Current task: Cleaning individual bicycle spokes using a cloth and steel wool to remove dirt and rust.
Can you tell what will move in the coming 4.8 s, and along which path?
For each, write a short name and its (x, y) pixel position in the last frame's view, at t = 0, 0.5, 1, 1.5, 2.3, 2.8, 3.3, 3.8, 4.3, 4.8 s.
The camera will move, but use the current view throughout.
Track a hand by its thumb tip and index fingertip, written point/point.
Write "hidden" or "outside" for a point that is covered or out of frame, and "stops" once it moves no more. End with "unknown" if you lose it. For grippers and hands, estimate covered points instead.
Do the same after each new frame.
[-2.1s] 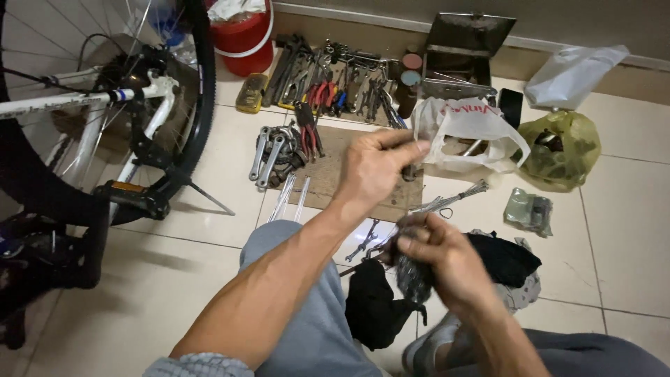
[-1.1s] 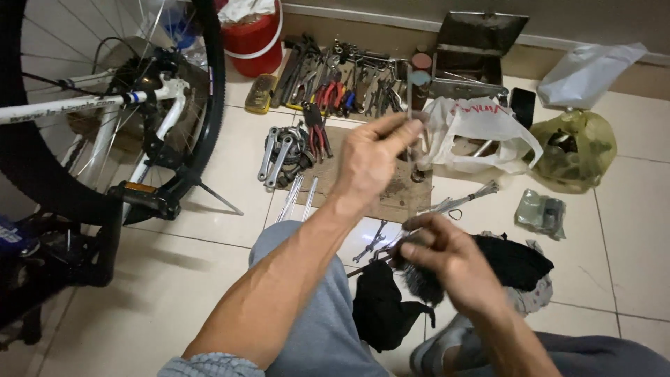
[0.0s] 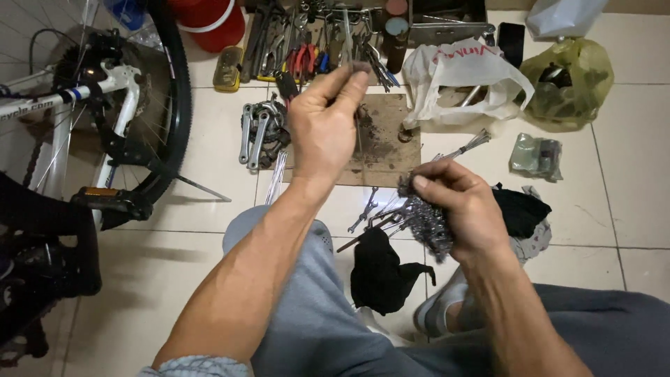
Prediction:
steel wool pad: (426, 222) (438, 237) hidden hidden hidden (428, 249) stops
black cloth: (381, 272) (381, 272) (381, 272) (375, 256) (393, 216) (413, 196) (437, 189) (473, 175) (477, 168) (433, 183)
single bicycle spoke: (355, 105) (363, 151) (350, 167) (351, 149) (419, 174) (483, 145) (459, 163) (465, 161) (485, 159) (466, 158)
left hand: (362, 81)/(365, 65) (361, 93)/(354, 76) (354, 109)/(351, 94) (356, 112)/(353, 95) (409, 140)/(403, 135) (404, 170)/(383, 177) (392, 197)/(397, 196) (391, 191)/(398, 191) (401, 198)/(411, 196) (415, 185)/(420, 182)
right hand: (409, 189)/(414, 177) (435, 206)/(444, 207) (399, 243)/(415, 237) (385, 250)/(383, 246) (412, 191)/(424, 176) (437, 175)/(449, 165) (483, 151)/(485, 143) (508, 143)/(511, 143) (544, 123)/(550, 120) (450, 164)/(461, 158)

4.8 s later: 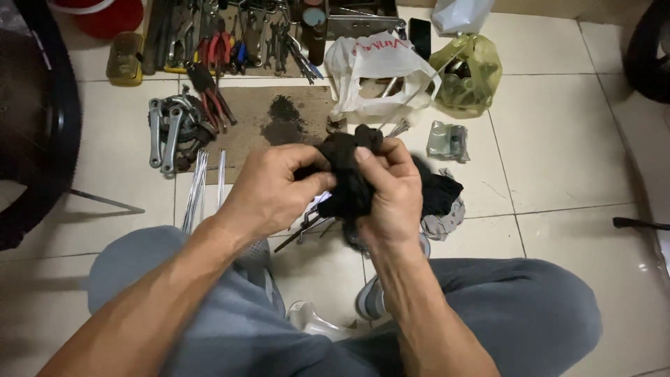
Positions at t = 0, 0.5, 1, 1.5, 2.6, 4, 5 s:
black cloth: (351, 173) (310, 214) (295, 230) (298, 210) (345, 170) (347, 173) (355, 175)
single bicycle spoke: (379, 145) (340, 124) (309, 115) (306, 127) (366, 128) (402, 124) (416, 130)
left hand: (332, 176)/(337, 173) (339, 145)/(345, 125) (316, 112)/(300, 95) (305, 108)/(312, 88) (320, 127)/(313, 148) (310, 167)/(318, 160) (324, 187)/(333, 185)
right hand: (366, 152)/(376, 145) (318, 180)/(326, 167) (298, 205)/(302, 190) (298, 200)/(303, 183) (361, 145)/(371, 134) (381, 143)/(388, 134) (373, 149)/(384, 141)

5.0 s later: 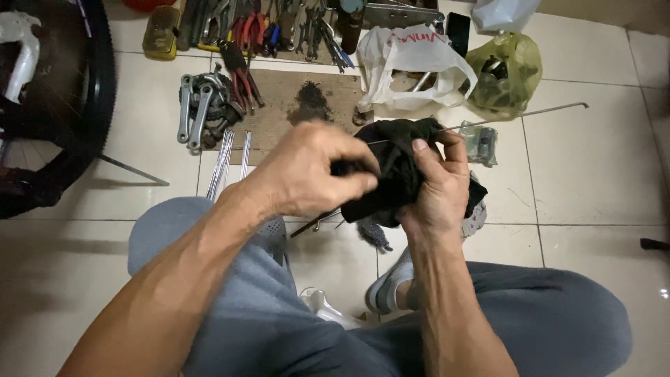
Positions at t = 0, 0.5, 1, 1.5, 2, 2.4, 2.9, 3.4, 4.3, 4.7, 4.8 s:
steel wool pad: (373, 234) (373, 234) (373, 234) (373, 234) (373, 234) (373, 234) (373, 234) (357, 212) (361, 212) (366, 223) (366, 225)
black cloth: (393, 168) (391, 165) (383, 179) (448, 156) (330, 196) (331, 191) (333, 224) (335, 234) stops
single bicycle spoke: (466, 126) (467, 126) (447, 127) (430, 138) (382, 140) (351, 103) (254, 116) (221, 170) hidden hidden hidden
left hand: (365, 175)/(374, 175) (354, 163)/(351, 152) (363, 164)/(369, 160) (338, 171)/(343, 171) (375, 138)/(368, 131) (368, 111)/(371, 101) (259, 137)/(250, 129) (242, 181)/(237, 184) (344, 173)/(339, 173) (343, 189)/(340, 187) (343, 187)/(341, 187)
right hand: (415, 142)/(428, 135) (432, 141)/(442, 130) (411, 147)/(417, 138) (489, 123)/(493, 122) (368, 159)/(375, 145) (338, 185)/(341, 170) (328, 242)/(331, 238) (352, 221)/(352, 206) (354, 207)/(357, 210) (364, 226)/(369, 213) (365, 227)/(368, 214)

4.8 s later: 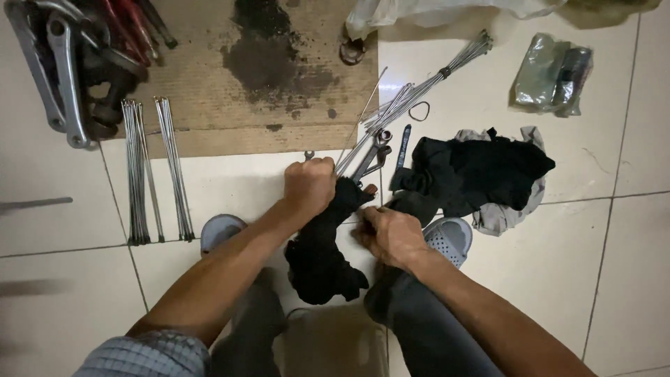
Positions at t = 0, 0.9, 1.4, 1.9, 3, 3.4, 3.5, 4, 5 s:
steel wool pad: (366, 225) (381, 200) (408, 151) (422, 118) (352, 156) (366, 152) (371, 147) (399, 109) (360, 146)
single bicycle spoke: (356, 152) (370, 146) (367, 145) (365, 141) (361, 119) (372, 86) (371, 85) (354, 122) (355, 97)
left hand: (330, 174)/(327, 175) (351, 202)/(350, 201) (348, 206)/(342, 206) (343, 192)/(339, 193) (327, 165)/(333, 158) (325, 166)/(333, 162) (324, 166)/(331, 161) (312, 184)/(316, 180) (309, 174)/(313, 168)
right hand: (365, 242)/(368, 216) (388, 169)/(387, 164) (393, 139)/(396, 121) (432, 110)/(427, 92) (321, 148)/(329, 131) (333, 118)/(344, 125) (333, 111)/(344, 119) (382, 60)/(391, 68) (333, 107)/(342, 113)

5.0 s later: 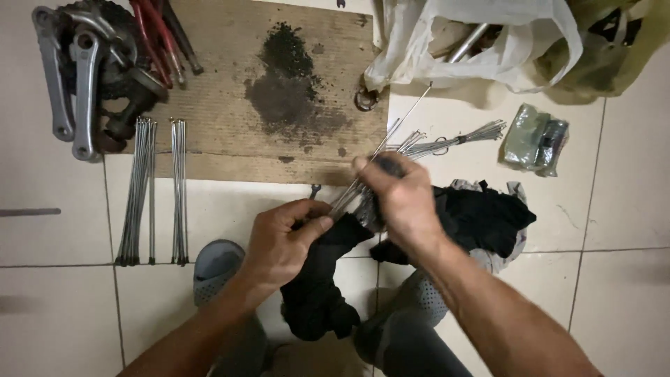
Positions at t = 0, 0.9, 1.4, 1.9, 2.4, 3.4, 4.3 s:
steel wool pad: (377, 192) (418, 149) (364, 197) (339, 237) (340, 212) (367, 191) (402, 200)
single bicycle spoke: (380, 150) (383, 161) (358, 153) (333, 126) (324, 128) (372, 126) (341, 206)
left hand: (329, 215)/(332, 209) (333, 225)/(343, 224) (334, 161)/(333, 155) (338, 135)/(338, 124) (331, 126)/(336, 114) (333, 216)/(335, 210) (280, 240)/(279, 245)
right hand: (362, 157)/(366, 162) (411, 106)/(416, 110) (321, 172)/(332, 175) (314, 231)/(322, 228) (296, 205)/(306, 207) (337, 150)/(349, 158) (408, 168)/(405, 164)

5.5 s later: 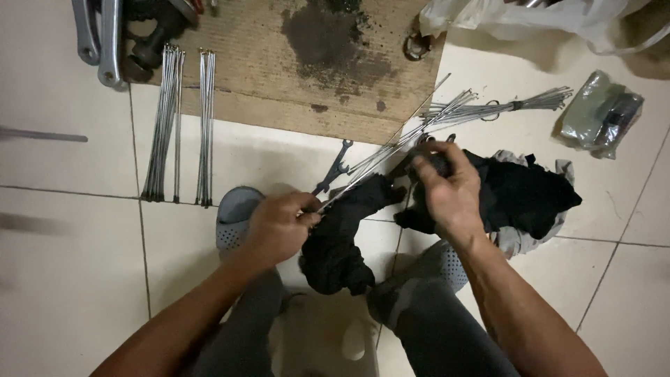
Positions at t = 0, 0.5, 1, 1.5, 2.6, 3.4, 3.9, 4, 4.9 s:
steel wool pad: (432, 170) (442, 173) (434, 173) (414, 179) stops
black cloth: (339, 239) (339, 239) (339, 239) (342, 242) (360, 221) (372, 203) (380, 197) (369, 207) (358, 215)
single bicycle spoke: (377, 168) (370, 177) (370, 184) (370, 184) (407, 157) (403, 150) (404, 159) (408, 139) (385, 162)
left hand: (319, 213)/(319, 204) (298, 202)/(298, 201) (312, 208)/(317, 204) (320, 205)/(320, 206) (361, 209)/(361, 202) (355, 220)/(362, 216) (358, 224)/(364, 219) (360, 211)/(365, 206) (352, 180)/(349, 179)
right hand: (415, 154)/(422, 142) (429, 139)/(435, 125) (424, 168)/(434, 155) (378, 220)/(374, 214) (383, 181)/(377, 186) (388, 157)/(386, 169) (410, 140)/(408, 154) (380, 160)/(385, 178) (364, 188)/(368, 200)

